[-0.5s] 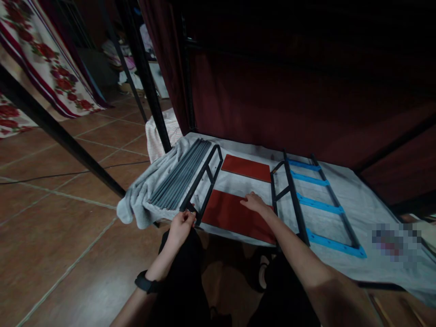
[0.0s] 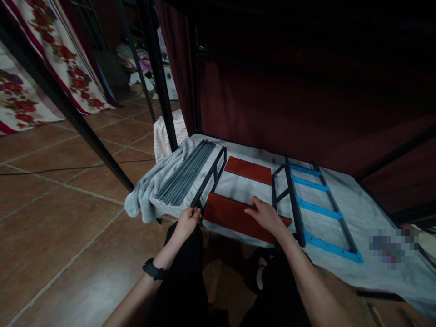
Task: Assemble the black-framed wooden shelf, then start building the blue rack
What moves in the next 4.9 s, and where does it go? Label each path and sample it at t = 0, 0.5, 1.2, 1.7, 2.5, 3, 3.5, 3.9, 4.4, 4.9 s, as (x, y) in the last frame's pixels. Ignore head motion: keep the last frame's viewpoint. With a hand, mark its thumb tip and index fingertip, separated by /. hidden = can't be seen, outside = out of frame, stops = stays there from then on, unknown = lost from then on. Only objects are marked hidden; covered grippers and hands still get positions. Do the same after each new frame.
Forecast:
red-brown wooden shelf board: (243, 217) (245, 224) (237, 225) (226, 224) (218, 222) (232, 223) (238, 225) (242, 225) stops
left hand: (201, 210)/(199, 217) (203, 211)/(205, 213) (201, 214)/(204, 203) (188, 203)/(188, 199) (197, 200)/(198, 198) (196, 199)/(200, 197) (197, 199)/(197, 197) (197, 199)/(198, 195) (199, 198)/(199, 199) (200, 201)/(200, 199)
right hand: (247, 210)/(249, 208) (247, 220)/(246, 217) (217, 214)/(206, 196) (211, 210)/(198, 199) (210, 210)/(207, 197) (207, 208)/(204, 204) (212, 210)/(210, 201) (218, 211)/(215, 206) stops

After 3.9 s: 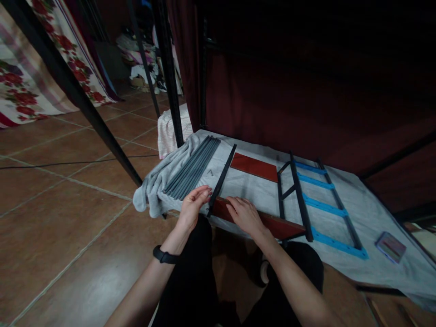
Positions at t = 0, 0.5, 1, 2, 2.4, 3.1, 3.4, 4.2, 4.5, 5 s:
right hand: (229, 206)/(225, 201) (229, 206)/(225, 201) (229, 206)/(225, 202) (230, 206)/(226, 201) (220, 204)/(216, 198) (220, 203)/(216, 198) (220, 202)/(217, 192) (219, 202)/(209, 192) stops

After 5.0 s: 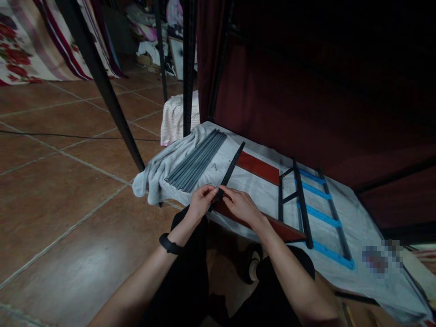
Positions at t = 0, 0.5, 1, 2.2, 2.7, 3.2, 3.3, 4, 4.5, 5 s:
red-brown wooden shelf board: (256, 221) (257, 221) (257, 218) (257, 218) (256, 216) (253, 214) stops
left hand: (219, 191)/(218, 192) (211, 190)/(213, 185) (211, 186)/(211, 185) (307, 282)/(319, 273) (309, 240)/(310, 227) (308, 236)/(304, 230) (309, 236)/(304, 230) (305, 234)/(303, 231) stops
right hand: (225, 198)/(218, 186) (225, 199)/(219, 185) (247, 212)/(242, 197) (324, 283)/(315, 271) (339, 247)/(330, 242) (328, 240)/(321, 237) (327, 240)/(320, 237) (322, 238)/(315, 235) (319, 237)/(311, 237) (316, 230)/(304, 237)

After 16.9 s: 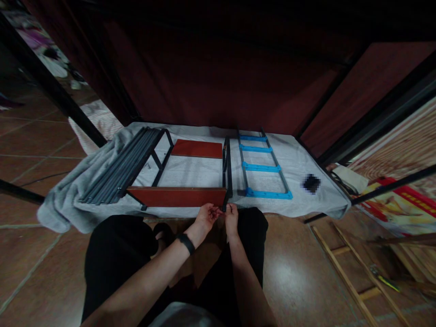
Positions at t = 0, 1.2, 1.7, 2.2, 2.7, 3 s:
left hand: (214, 206)/(213, 205) (213, 207)/(212, 206) (211, 215)/(211, 212) (211, 197)/(210, 188) (209, 194)/(209, 190) (208, 194)/(212, 191)
right hand: (228, 205)/(226, 206) (228, 205)/(227, 206) (227, 204)/(226, 207) (237, 193)/(234, 190) stops

